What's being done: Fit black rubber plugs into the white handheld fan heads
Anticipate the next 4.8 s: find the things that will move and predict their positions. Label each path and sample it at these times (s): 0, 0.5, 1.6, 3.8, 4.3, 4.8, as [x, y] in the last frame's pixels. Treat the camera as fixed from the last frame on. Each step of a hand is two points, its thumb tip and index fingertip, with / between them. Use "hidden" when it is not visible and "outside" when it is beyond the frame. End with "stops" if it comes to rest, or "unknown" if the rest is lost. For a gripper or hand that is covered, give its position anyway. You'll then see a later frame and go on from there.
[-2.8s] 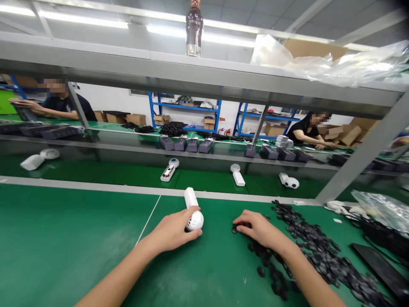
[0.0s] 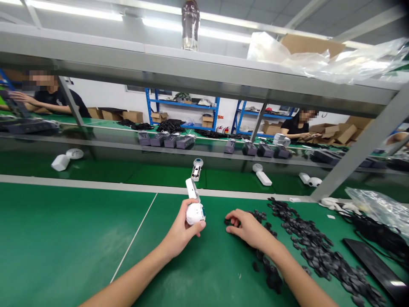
white handheld fan: [194, 205] [203, 211] [202, 209] [213, 172] stops
white handheld fan: [197, 169] [197, 169] [197, 169] [241, 168] [209, 233] [205, 237]
black rubber plug: [228, 222] [213, 234] hidden hidden hidden hidden
left hand: [205, 221]/[198, 204] [210, 239]/[212, 218] [214, 226]/[214, 227] [242, 178]/[237, 174] [202, 213]/[214, 231] [203, 222]/[210, 233]
right hand: [227, 227]/[226, 221] [215, 231]/[217, 235] [228, 212]/[223, 224] unknown

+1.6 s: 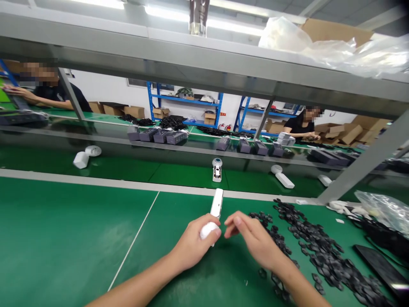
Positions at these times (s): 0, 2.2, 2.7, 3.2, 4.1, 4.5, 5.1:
white handheld fan: [213, 217] [226, 174] stops
white handheld fan: [217, 170] [245, 168] [214, 239] [212, 245] [216, 249] [212, 250] [208, 248]
left hand: [221, 230]/[220, 230] [248, 178]/[243, 174] [207, 216]/[220, 235] [208, 225]/[215, 235] [215, 223]/[219, 239] [212, 220]/[217, 234] [214, 223]/[214, 216]

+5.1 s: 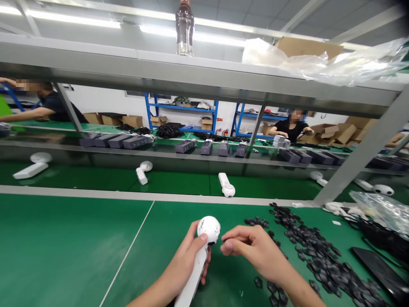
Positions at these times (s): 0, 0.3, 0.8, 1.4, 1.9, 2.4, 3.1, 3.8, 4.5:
white handheld fan: [199, 258] [203, 249] [205, 245] [206, 242] [206, 246] [193, 264] [189, 227] [204, 229] [205, 232]
black rubber plug: [223, 245] [223, 244] [218, 230] [220, 241] [219, 249] hidden hidden hidden hidden
black rubber plug: hidden hidden hidden hidden hidden hidden [247, 217] [213, 245] hidden
right hand: [225, 242]/[222, 247] [220, 248]/[220, 257] [218, 233]/[213, 226] [220, 244]/[222, 249] [217, 250]/[224, 257] [238, 223]/[232, 234] [245, 216]/[244, 219] [214, 246]/[220, 258] [213, 251]/[209, 225]

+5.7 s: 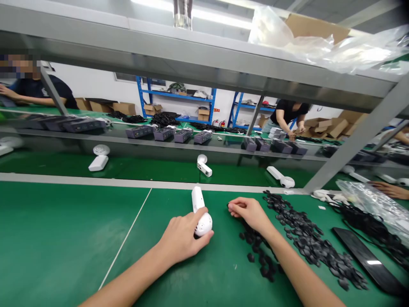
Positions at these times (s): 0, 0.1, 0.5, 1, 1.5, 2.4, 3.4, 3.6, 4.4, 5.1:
white handheld fan: [201, 213] [200, 213] [202, 206] [205, 208] [207, 204] [207, 213] [207, 158] [204, 164] [218, 168] [218, 168]
white handheld fan: [204, 165] [204, 165] [204, 165] [204, 165] [204, 165] [204, 165] [204, 165] [204, 165] [284, 165] [322, 207]
black rubber plug: [229, 206] [222, 212] [210, 225] [210, 224] hidden hidden hidden hidden hidden hidden
left hand: [209, 231]/[208, 213] [209, 229]/[207, 211] [209, 233]/[213, 216] [212, 230]/[214, 217] [207, 220]/[205, 205] [212, 237]/[211, 222] [193, 165]/[188, 167] [190, 166]/[185, 166] [251, 162]/[246, 161] [203, 187]/[208, 194]
right hand: [229, 204]/[228, 209] [222, 211]/[223, 215] [209, 226]/[215, 231] [210, 224]/[216, 231] [242, 209]/[249, 215] [209, 227]/[217, 233] [259, 197]/[253, 197] [252, 208]/[249, 209] [242, 227]/[243, 221] [238, 227]/[233, 222]

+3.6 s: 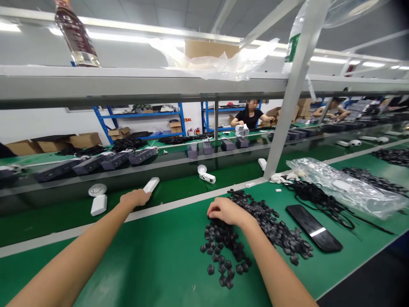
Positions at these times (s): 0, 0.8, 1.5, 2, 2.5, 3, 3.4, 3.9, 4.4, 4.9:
white handheld fan: [148, 188] [163, 188] stops
white handheld fan: [206, 174] [216, 171] [141, 240] [102, 287] [123, 288] [119, 290] [119, 297] [107, 295] [91, 300] [109, 276]
black rubber plug: hidden hidden [191, 239] [179, 235] [157, 255] hidden hidden hidden hidden hidden
black rubber plug: hidden hidden hidden hidden hidden hidden hidden [205, 231] [163, 253] [152, 266]
left hand: [150, 190]/[146, 191] [214, 167]/[210, 166] [151, 213]/[160, 218] [140, 238]/[149, 267] [145, 243]/[161, 267] [150, 237]/[161, 263] [150, 241]/[162, 266] [152, 249]/[154, 245] [147, 257]/[145, 233] [154, 277]/[146, 241]
right hand: [211, 215]/[210, 217] [203, 240]/[206, 232] [196, 243]/[191, 239] [179, 234]/[179, 241] [155, 257]/[164, 262] [160, 253]/[165, 231] [156, 260]/[158, 235] [208, 232]/[204, 233] [160, 251]/[167, 255] [146, 267]/[159, 270]

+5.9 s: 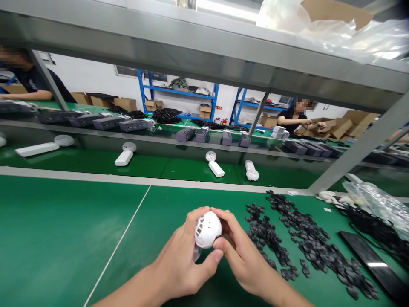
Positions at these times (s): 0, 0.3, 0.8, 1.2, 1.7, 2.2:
white handheld fan: [206, 233] [205, 232] [175, 239] [189, 227] [200, 215] [205, 220]
black rubber plug: hidden hidden hidden [244, 238] [224, 229] [217, 234]
left hand: [217, 250]/[210, 212] [217, 244]/[211, 210] [194, 200]/[194, 208] [202, 212]/[200, 200] [207, 229]/[203, 200] [206, 241]/[210, 216]
right hand: [217, 237]/[210, 214] [215, 234]/[209, 212] [246, 231]/[245, 233] [247, 241]/[247, 240] [227, 231]/[226, 235] [216, 237]/[221, 241]

